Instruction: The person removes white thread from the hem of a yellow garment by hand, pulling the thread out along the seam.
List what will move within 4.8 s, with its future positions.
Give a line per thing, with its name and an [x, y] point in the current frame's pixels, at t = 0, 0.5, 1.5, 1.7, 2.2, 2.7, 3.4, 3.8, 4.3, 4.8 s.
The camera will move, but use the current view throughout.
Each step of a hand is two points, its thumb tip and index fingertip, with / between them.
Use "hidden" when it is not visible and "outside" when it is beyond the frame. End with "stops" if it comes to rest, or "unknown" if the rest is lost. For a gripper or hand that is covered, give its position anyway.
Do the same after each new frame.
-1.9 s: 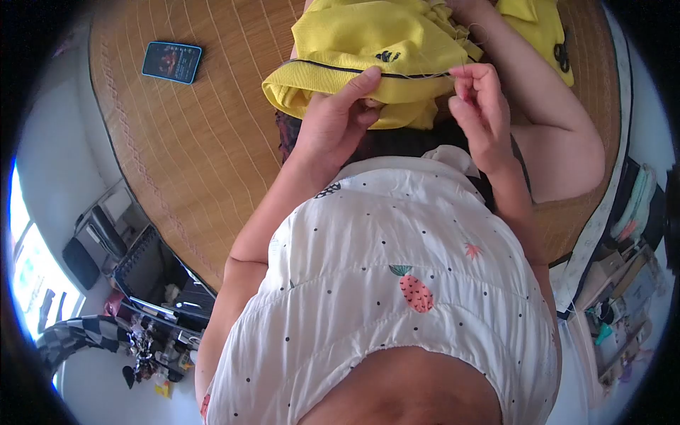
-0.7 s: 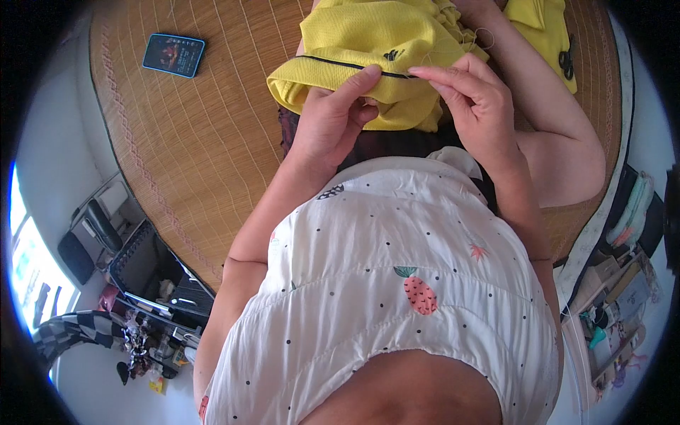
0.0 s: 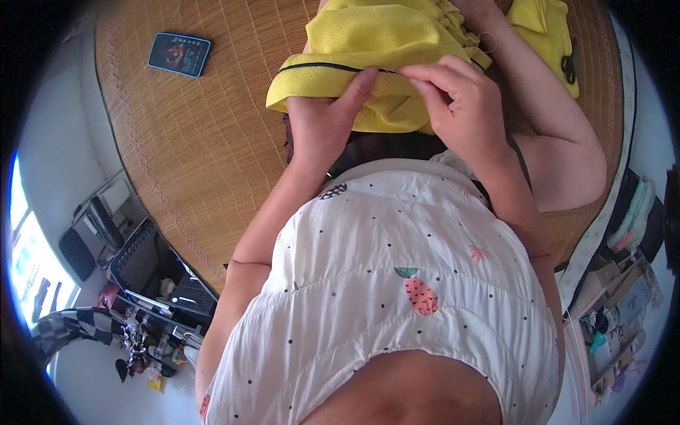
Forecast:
yellow garment with black stripe: [380, 60] [373, 56] [370, 58] [370, 58] [366, 56] [367, 57] [371, 59] [374, 61] [379, 65] [366, 47]
needle with white thread: [395, 71] [373, 65] [386, 74] [386, 76] [378, 68] [383, 71] [387, 79] [391, 83] [396, 91] [411, 78]
left hand: [374, 72]/[363, 71] [356, 68]/[345, 62] [350, 65]/[353, 62] [346, 65]/[353, 62] [362, 70]/[349, 68] [354, 66]/[350, 66] [352, 70]/[366, 64] [364, 76]/[371, 69] [374, 81]/[377, 73] [374, 69]/[379, 70]
right hand: [421, 82]/[412, 73] [396, 75]/[392, 69] [403, 75]/[402, 72] [403, 76]/[400, 72] [396, 76]/[394, 70] [402, 74]/[399, 69] [409, 84]/[397, 78] [409, 87]/[403, 83] [409, 90]/[403, 88] [423, 81]/[423, 79]

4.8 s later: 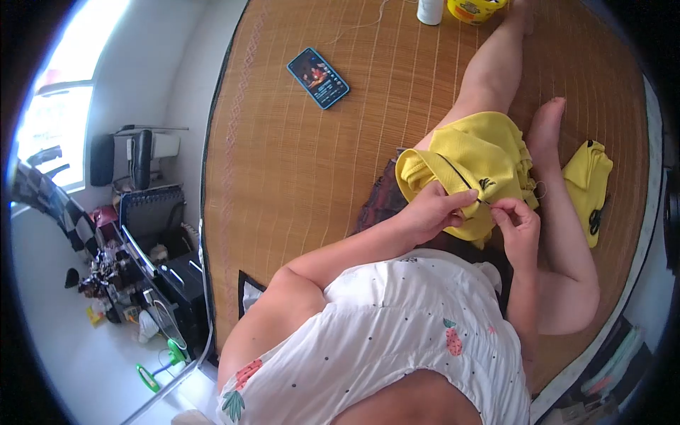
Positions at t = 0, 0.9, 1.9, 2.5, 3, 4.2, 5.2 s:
yellow garment with black stripe: [473, 172] [471, 175] [473, 175] [475, 174] [478, 175] [476, 177] [485, 182]
needle with white thread: [488, 204] [489, 203] [568, 185] [565, 262] [519, 314] [580, 229] [516, 213]
left hand: [474, 190]/[475, 192] [481, 199]/[478, 205] [465, 192]/[465, 193] [458, 175]/[457, 175] [455, 166]/[453, 169] [452, 170]/[450, 168] [471, 188]/[472, 186]
right hand: [494, 209]/[494, 208] [492, 207]/[494, 204] [588, 184]/[590, 185] unknown

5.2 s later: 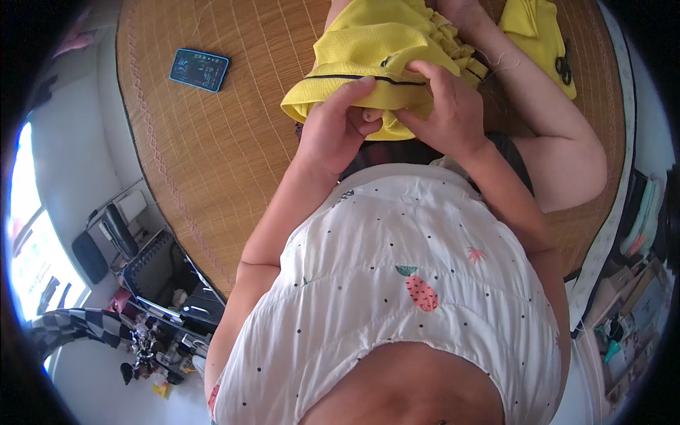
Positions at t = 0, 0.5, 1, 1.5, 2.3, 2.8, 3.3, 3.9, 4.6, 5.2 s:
yellow garment with black stripe: [382, 64] [402, 60] [388, 69] [380, 72] [371, 68] [363, 69] [357, 55] [358, 60] [333, 63] [350, 64]
needle with white thread: [446, 81] [513, 98] [475, 105] [445, 110] [433, 116] [458, 122] [455, 83] [428, 97] [377, 71] [377, 85]
left hand: [366, 79]/[368, 77] [370, 69]/[372, 67] [383, 78]/[384, 67] [383, 84]/[387, 70] [379, 88]/[384, 79] [378, 80]/[381, 68] [348, 15]/outside [362, 61]/[364, 54] [324, 64]/[333, 59] [326, 75]/[334, 74]
right hand: [404, 99]/[412, 69] [510, 77]/[499, 75] [482, 100]/[482, 104] [438, 90]/[433, 87] [419, 91]/[419, 89] [451, 87]/[438, 82] [450, 39]/[438, 32] [408, 60]/[408, 59] [369, 75]/[375, 59] [369, 89]/[371, 70]

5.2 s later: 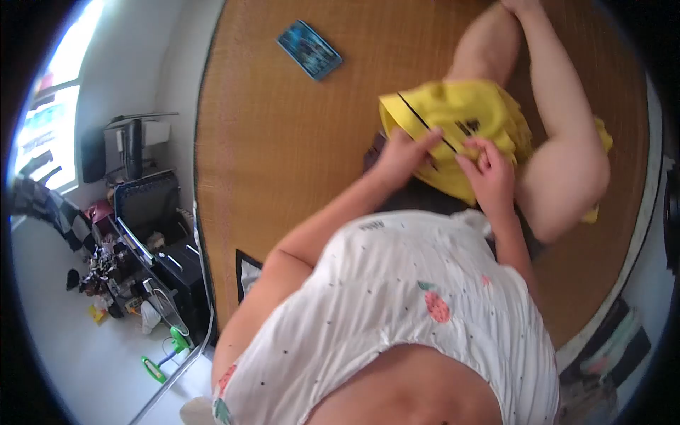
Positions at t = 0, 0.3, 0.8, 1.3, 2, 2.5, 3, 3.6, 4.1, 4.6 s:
yellow garment with black stripe: [457, 130] [471, 142] [472, 137] [464, 135] [455, 132] [454, 134] [454, 135] [454, 133] stops
needle with white thread: [469, 156] [496, 160] [494, 161] [522, 177] [469, 143] [461, 153] [461, 154] [458, 152] [451, 149] [451, 147]
left hand: [436, 128]/[438, 129] [447, 135]/[449, 137] [456, 143]/[454, 147] [447, 133]/[449, 134] [437, 131]/[442, 132] [437, 132]/[442, 132] [436, 132]/[441, 131] [440, 137]/[440, 139] [442, 141]/[440, 138] [434, 132]/[433, 134]
right hand: [461, 156]/[470, 143] [503, 157]/[500, 154] [498, 163]/[501, 155] [542, 153]/[536, 143] [474, 146]/[474, 140] [468, 156]/[465, 148] [469, 157]/[464, 147] [465, 156]/[462, 147] [460, 152]/[458, 149] [458, 151]/[457, 147]

